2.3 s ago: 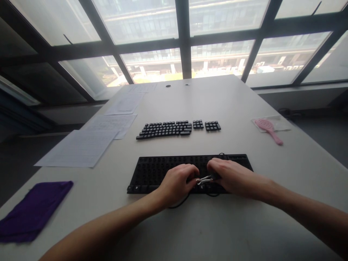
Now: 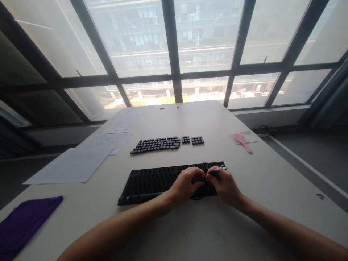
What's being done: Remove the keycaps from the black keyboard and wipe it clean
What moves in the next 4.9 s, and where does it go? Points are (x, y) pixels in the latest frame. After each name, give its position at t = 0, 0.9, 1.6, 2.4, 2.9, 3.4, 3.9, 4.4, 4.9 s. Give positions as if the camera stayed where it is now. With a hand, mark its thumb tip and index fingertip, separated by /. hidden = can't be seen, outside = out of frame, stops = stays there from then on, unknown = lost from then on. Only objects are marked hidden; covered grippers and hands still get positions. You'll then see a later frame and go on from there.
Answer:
wire keycap puller: (214, 172) (216, 169) (225, 161) (220, 179) (227, 172) (232, 168) (234, 166) (234, 166) (224, 175)
small black keycap: (203, 180) (184, 148) stops
small black keycap: hidden hidden hidden hidden (218, 180) (211, 164) (195, 146) stops
left hand: (204, 185)/(205, 178) (186, 149)/(187, 148) (190, 150)/(190, 146) (216, 190)/(217, 185) (219, 187)/(219, 182) (212, 167)/(212, 164) (196, 147)/(195, 148) (203, 150)/(202, 151) (214, 177)/(220, 179)
right hand: (208, 175)/(208, 178) (209, 170)/(211, 174) (220, 161)/(220, 168) (219, 182)/(219, 187) (221, 175)/(222, 178) (227, 167)/(227, 173) (229, 166)/(228, 171) (228, 169)/(229, 173) (223, 180)/(224, 183)

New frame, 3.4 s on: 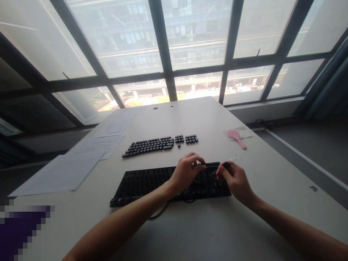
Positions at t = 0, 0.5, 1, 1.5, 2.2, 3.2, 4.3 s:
wire keycap puller: (225, 167) (226, 165) (226, 164) (217, 174) (220, 172) (225, 167) (222, 170)
small black keycap: (203, 164) (189, 145) stops
small black keycap: hidden hidden hidden hidden (214, 182) (216, 175) (213, 176)
left hand: (205, 166)/(204, 163) (190, 146)/(189, 147) (195, 150)/(195, 151) (207, 177)/(213, 178) (218, 188)/(217, 183) (215, 181)/(218, 179) (215, 180)/(215, 180)
right hand: (219, 166)/(220, 172) (221, 165)/(221, 170) (220, 167)/(221, 171) (216, 179)/(217, 183) (218, 177)/(218, 181) (219, 169)/(220, 173) (217, 174)/(216, 173)

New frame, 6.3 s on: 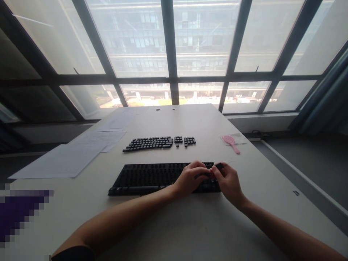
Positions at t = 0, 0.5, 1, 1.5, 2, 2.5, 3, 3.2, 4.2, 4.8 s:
small black keycap: (209, 172) (210, 171) (209, 172) (209, 172) (209, 172) (209, 171) (211, 175) (198, 158) (190, 144) (190, 144)
left hand: (209, 177)/(211, 173) (209, 177)/(212, 176) (209, 175)/(210, 173) (207, 174)/(210, 173) (207, 174)/(210, 176) (208, 173)/(209, 172) (210, 178)/(212, 176) (200, 161)/(199, 157) (190, 146)/(192, 141) (205, 164)/(209, 165)

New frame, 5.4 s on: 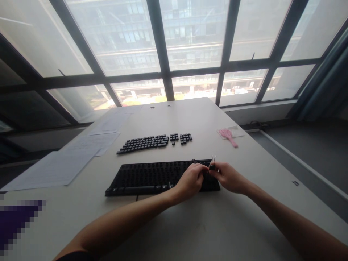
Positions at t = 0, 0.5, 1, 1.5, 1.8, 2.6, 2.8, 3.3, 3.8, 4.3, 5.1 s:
wire keycap puller: (212, 166) (216, 171) (221, 167) (225, 162) (225, 163) (227, 160) (225, 160) (221, 162) (219, 166) (219, 176) (221, 169)
small black keycap: hidden hidden (212, 174) (214, 171) (195, 148) (189, 141) stops
left hand: (202, 174)/(210, 173) (215, 185)/(212, 179) (215, 179)/(214, 174) (215, 177)/(216, 174) (196, 151)/(196, 149) (191, 142)/(190, 140) (201, 157)/(203, 155) (219, 191)/(217, 175) (218, 192)/(217, 177) (219, 195)/(218, 179) (217, 186)/(216, 175)
right hand: (211, 172)/(211, 176) (214, 176)/(211, 177) (215, 169)/(216, 173) (219, 162)/(219, 168) (219, 162)/(219, 169) (221, 160)/(220, 167) (220, 162)/(221, 167) (217, 165)/(220, 170) (217, 172)/(220, 178) (218, 180)/(216, 185) (218, 173)/(218, 178)

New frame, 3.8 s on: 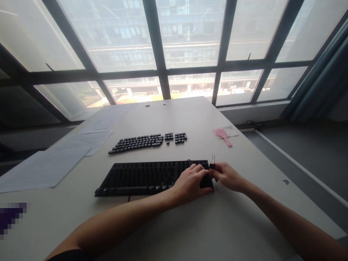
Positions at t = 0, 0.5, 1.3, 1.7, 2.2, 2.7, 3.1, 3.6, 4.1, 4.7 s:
wire keycap puller: (212, 166) (212, 176) (214, 169) (214, 169) (217, 164) (219, 162) (221, 161) (220, 160) (220, 161) (217, 163)
long black keycap: hidden hidden hidden hidden (208, 170) (208, 169) (188, 150) (187, 145) stops
left hand: (211, 192)/(210, 177) (211, 195)/(211, 178) (210, 186)/(209, 175) (210, 189)/(209, 174) (210, 183)/(210, 167) (207, 172)/(207, 168) (189, 150)/(191, 153) (188, 145)/(188, 144) (187, 142)/(185, 141) (179, 142)/(179, 141)
right hand: (210, 172)/(213, 177) (211, 180)/(208, 185) (210, 173)/(211, 178) (212, 172)/(211, 176) (212, 167)/(211, 172) (213, 164)/(213, 171) (215, 162)/(214, 169) (215, 162)/(215, 169) (215, 163)/(215, 170) (212, 165)/(213, 172)

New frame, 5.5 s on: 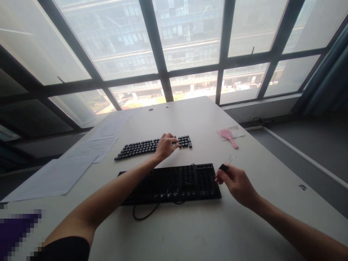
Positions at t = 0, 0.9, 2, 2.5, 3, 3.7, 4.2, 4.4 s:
wire keycap puller: (223, 169) (221, 170) (223, 171) (213, 170) (143, 188) (90, 226) (89, 240) (88, 240)
left hand: (180, 144)/(179, 143) (180, 147)/(180, 146) (168, 144)/(168, 144) (107, 185)/(112, 183) (106, 199)/(113, 194) (99, 252)/(105, 241) (98, 253)/(102, 245) (98, 254)/(100, 243)
right hand: (218, 171)/(219, 178) (216, 173)/(217, 180) (217, 173)/(217, 180) (208, 174)/(208, 180) (136, 196)/(141, 199) (87, 236)/(95, 239) (88, 245)/(93, 251) (89, 243)/(92, 252)

